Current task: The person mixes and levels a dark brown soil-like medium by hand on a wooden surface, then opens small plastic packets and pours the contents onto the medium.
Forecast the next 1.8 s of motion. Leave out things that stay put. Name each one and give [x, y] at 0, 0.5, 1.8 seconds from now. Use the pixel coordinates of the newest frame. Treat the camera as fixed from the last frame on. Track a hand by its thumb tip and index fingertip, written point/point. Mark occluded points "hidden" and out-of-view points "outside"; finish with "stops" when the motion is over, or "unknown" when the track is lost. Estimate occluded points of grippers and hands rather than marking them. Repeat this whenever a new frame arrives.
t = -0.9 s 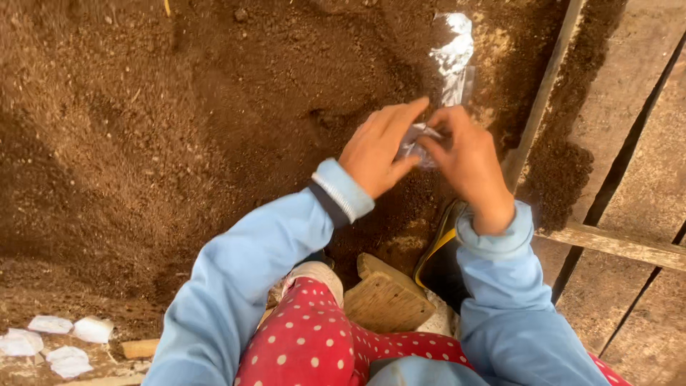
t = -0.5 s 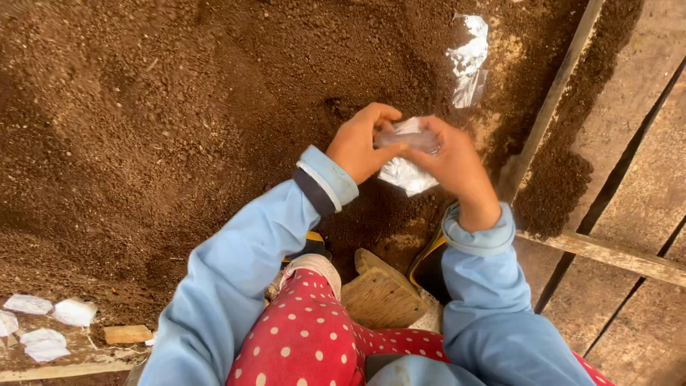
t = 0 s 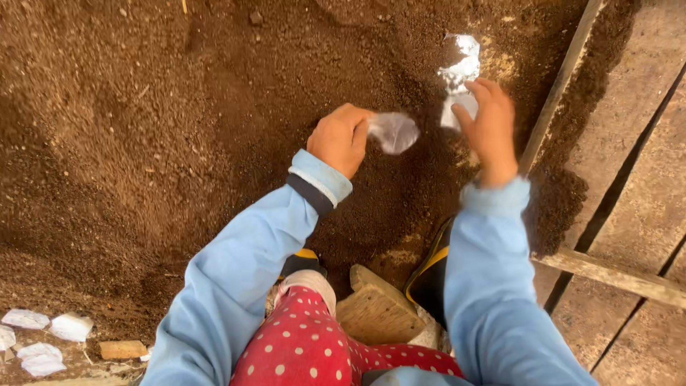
small clear plastic bag: [392, 132] [356, 139] hidden
left hand: [365, 117]/[374, 117] [344, 125]/[358, 122] [317, 153]/[312, 170]
right hand: [448, 106]/[455, 91] [434, 120]/[441, 102] [379, 82]/[363, 72]

